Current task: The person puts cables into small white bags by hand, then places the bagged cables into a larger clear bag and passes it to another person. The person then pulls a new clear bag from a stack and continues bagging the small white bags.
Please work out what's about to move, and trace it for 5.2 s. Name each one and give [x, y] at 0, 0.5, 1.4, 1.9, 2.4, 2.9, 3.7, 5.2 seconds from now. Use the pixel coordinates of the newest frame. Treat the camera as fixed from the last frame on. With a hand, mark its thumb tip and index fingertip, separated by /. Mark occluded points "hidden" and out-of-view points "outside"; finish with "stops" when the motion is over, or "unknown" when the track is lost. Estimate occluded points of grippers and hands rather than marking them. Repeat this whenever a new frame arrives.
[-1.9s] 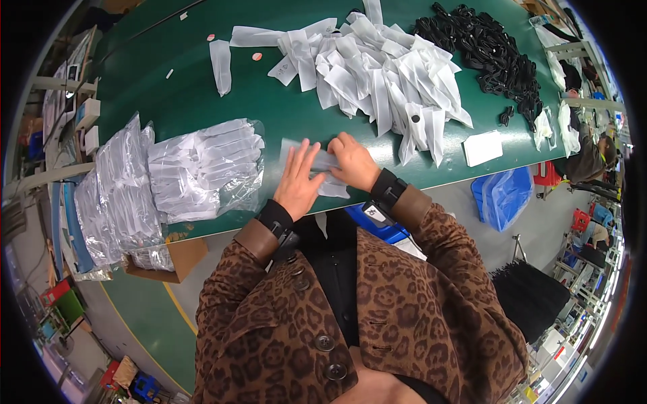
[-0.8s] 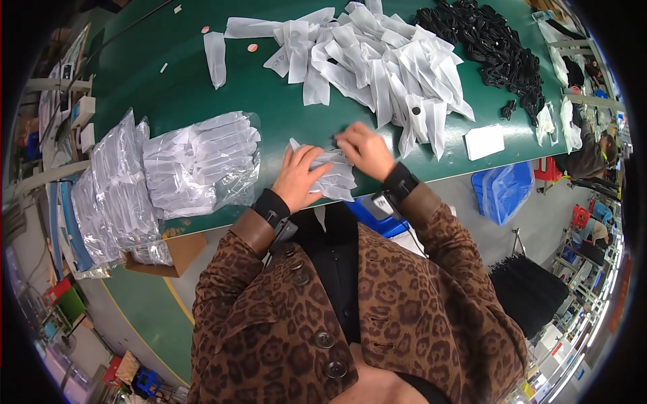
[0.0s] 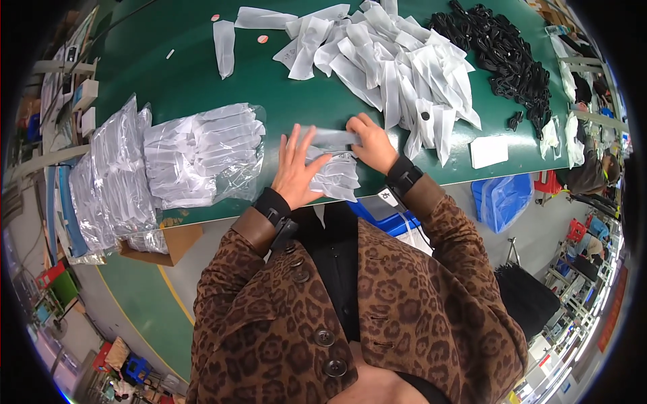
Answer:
bunch of small white bags: [331, 174] [331, 170] [334, 174] [331, 172] [323, 158] [251, 174] [218, 177] hidden
small white bag: [332, 137] [316, 129] hidden hidden hidden hidden hidden hidden
small white bag: hidden hidden [326, 132] [329, 151] hidden hidden hidden hidden
left hand: [320, 189]/[331, 156] [321, 190]/[331, 157] [323, 190]/[325, 154] [326, 194]/[326, 157] [320, 191]/[301, 162] [240, 198]/[237, 196] [260, 198]/[258, 198] [325, 154]/[323, 142]
right hand: [354, 144]/[353, 128] [310, 133]/[307, 117] [339, 145]/[334, 125] [342, 189]/[329, 152] [344, 179]/[331, 144] [278, 185]/[259, 156] [232, 197]/[207, 175] [343, 170]/[344, 155]

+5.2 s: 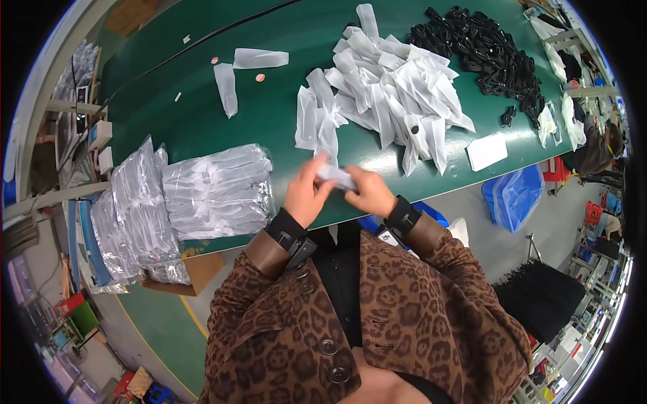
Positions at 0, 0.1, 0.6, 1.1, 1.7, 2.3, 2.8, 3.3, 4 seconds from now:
bunch of small white bags: [335, 177] [330, 183] [330, 189] [332, 190] [331, 191] [332, 191] [336, 185] [336, 186] [338, 191]
small white bag: [327, 141] [327, 141] [324, 145] [334, 184] hidden hidden hidden hidden hidden
small white bag: [305, 118] [305, 118] [305, 118] [305, 118] [317, 143] [327, 180] hidden hidden hidden
small white bag: [322, 93] [322, 93] [322, 93] [322, 93] [322, 93] [322, 93] [329, 98] [300, 92] [320, 153]
left hand: [328, 179]/[325, 168] [321, 185]/[319, 174] [316, 202]/[316, 193] [318, 199]/[321, 191] [326, 204]/[325, 179] [328, 205]/[328, 190] [330, 206]/[330, 193] [330, 206]/[330, 175] [332, 208]/[333, 180]
right hand: [348, 191]/[348, 178] [341, 193]/[338, 179] [329, 156]/[336, 144] [333, 172]/[327, 164] [311, 137]/[299, 133] [305, 164]/[297, 164] [327, 66]/[326, 64] [327, 82]/[328, 80] [318, 152]/[319, 141]

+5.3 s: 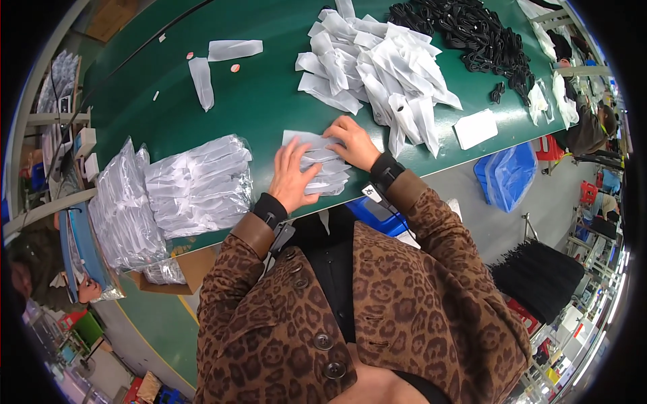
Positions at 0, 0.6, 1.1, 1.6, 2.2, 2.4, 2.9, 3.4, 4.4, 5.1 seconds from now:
bunch of small white bags: [319, 167] [321, 166] [295, 155] [216, 180] hidden hidden hidden hidden hidden hidden
bunch of small white bags: hidden hidden hidden hidden hidden hidden hidden [319, 166] [326, 180] [325, 180]
small white bag: hidden hidden hidden hidden hidden hidden [305, 110] [305, 110] [301, 119] [319, 167]
left hand: [314, 194]/[319, 165] [323, 181]/[316, 150] [245, 189]/[231, 181] [237, 193]/[237, 191] [241, 184]/[239, 186] [264, 184]/[260, 183] [291, 184]/[289, 178] [326, 180]/[326, 171] [320, 191]/[321, 175] [322, 193]/[317, 164]
right hand: [332, 149]/[328, 133] [330, 183]/[317, 153] [322, 169]/[309, 141] [233, 183]/[211, 155] [254, 175]/[245, 144] [306, 98]/[307, 76] [297, 152]/[294, 143] [336, 173]/[338, 159] [324, 131]/[328, 120] [312, 152]/[311, 144]

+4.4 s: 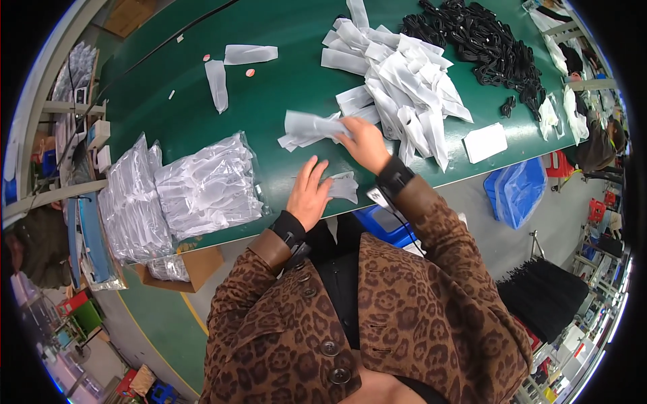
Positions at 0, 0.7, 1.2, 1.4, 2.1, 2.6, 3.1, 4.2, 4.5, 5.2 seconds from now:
bunch of small white bags: [336, 187] [335, 187] [338, 180] [337, 183] [330, 172] [329, 175] [315, 178] [293, 177] [266, 196] [228, 201]
small white bag: [313, 125] [329, 173] hidden hidden hidden hidden hidden hidden hidden hidden
small white bag: [362, 117] [362, 117] [334, 124] [312, 136] [322, 150] hidden hidden hidden hidden hidden
left hand: [329, 198]/[331, 181] [331, 200]/[328, 170] [331, 201]/[340, 168] [332, 201]/[342, 169] [335, 201]/[331, 152] [331, 198]/[322, 160] [319, 204]/[303, 167] [269, 198]/[245, 187] [246, 207]/[242, 207] [244, 218]/[243, 219]
right hand: [337, 138]/[340, 128] [323, 158]/[323, 150] [355, 134]/[347, 121] [331, 146]/[323, 132] [338, 188]/[342, 148] [343, 192]/[325, 165] [339, 197]/[316, 167] [324, 186]/[300, 156] [291, 193]/[260, 172] [247, 218]/[225, 187]

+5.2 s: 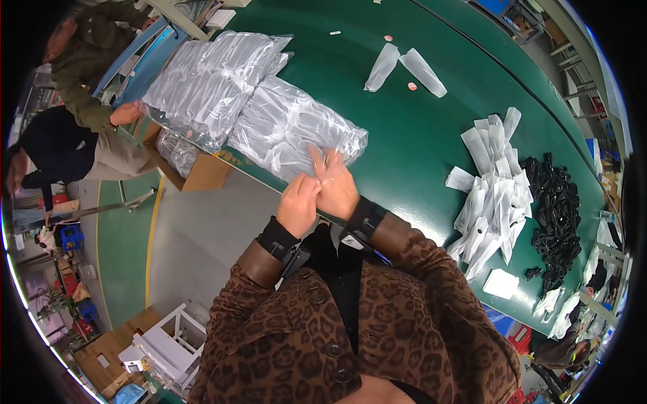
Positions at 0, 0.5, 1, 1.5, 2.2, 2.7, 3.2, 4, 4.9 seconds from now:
large clear bag of bagged cables: [295, 133] [291, 134] [292, 133] [293, 133] [295, 131] [295, 131] [306, 147] [183, 55] [158, 86]
left hand: [316, 187]/[315, 187] [311, 194]/[308, 189] [319, 189]/[312, 150] [308, 190]/[299, 170] [288, 196]/[277, 193] [286, 195]/[277, 192] [273, 202]/[268, 184] [146, 84]/[148, 88] [170, 111]/[176, 109]
right hand: [311, 186]/[317, 147] [314, 197]/[309, 165] [334, 190]/[332, 175] [357, 159]/[366, 154] [368, 157]/[367, 150] [362, 156]/[362, 146] [370, 179]/[363, 162] [207, 101]/[192, 107] [249, 88]/[253, 82]

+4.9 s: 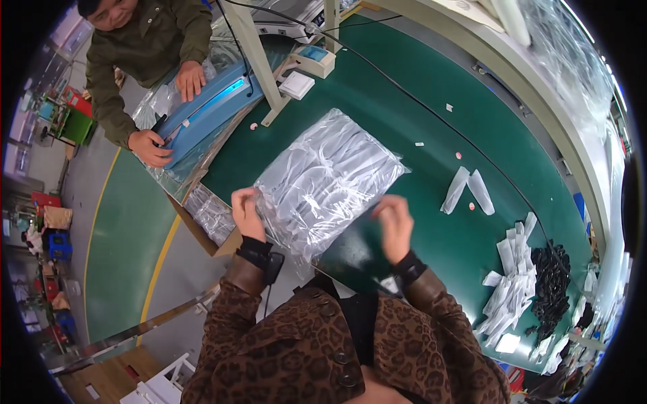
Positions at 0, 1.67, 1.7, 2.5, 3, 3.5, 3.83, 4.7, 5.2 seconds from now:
empty clear plastic bag: hidden hidden hidden [608, 258] [614, 254] hidden hidden [589, 257] [585, 240]
left hand: [247, 197]/[254, 196] [264, 266]/[272, 268] [266, 262]/[274, 264] [380, 248]/[381, 254] [400, 268]/[400, 272] [425, 262]/[423, 265] [448, 271]/[445, 273] [560, 238]/[558, 244] [563, 210]/[565, 217]
right hand: [375, 214]/[373, 205] [333, 168]/[330, 166] [346, 181]/[342, 177] [599, 288]/[605, 279] [619, 269]/[619, 267] unknown

